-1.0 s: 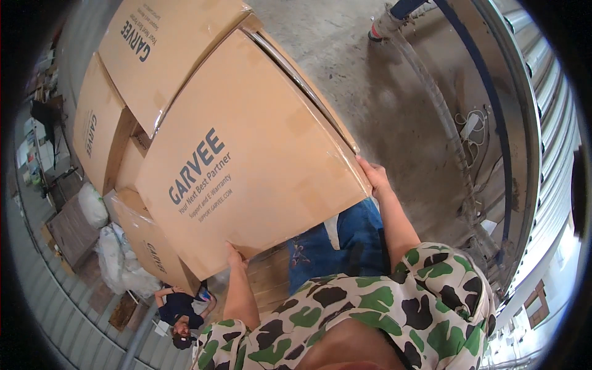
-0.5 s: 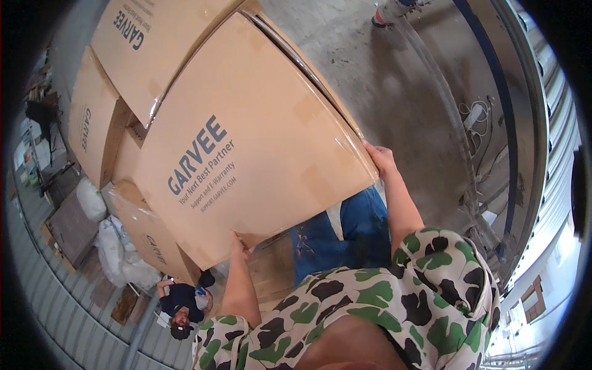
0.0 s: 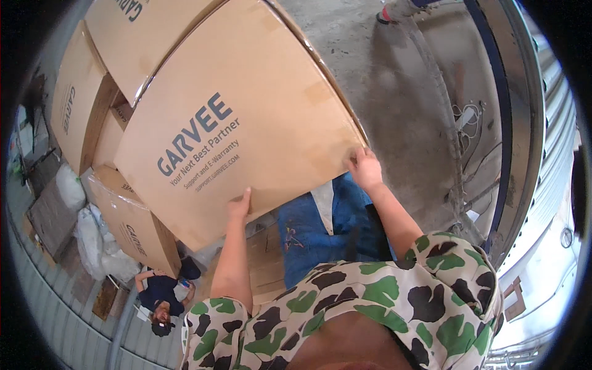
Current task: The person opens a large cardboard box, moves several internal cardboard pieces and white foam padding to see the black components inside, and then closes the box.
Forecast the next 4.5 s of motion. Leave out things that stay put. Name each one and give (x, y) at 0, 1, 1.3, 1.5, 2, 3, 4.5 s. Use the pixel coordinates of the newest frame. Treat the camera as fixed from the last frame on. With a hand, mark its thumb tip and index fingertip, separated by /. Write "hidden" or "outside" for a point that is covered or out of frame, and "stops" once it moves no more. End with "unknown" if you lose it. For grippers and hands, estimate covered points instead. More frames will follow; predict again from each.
large flat GARVEE cardboard box: (235, 128) (210, 170) stops
left hand: (251, 188)/(245, 197) (315, 254)/(312, 251) (307, 260)/(307, 260) (263, 251)/(266, 249) (287, 258)/(290, 254) outside outside
right hand: (345, 163)/(355, 155) (388, 140)/(392, 133) unknown

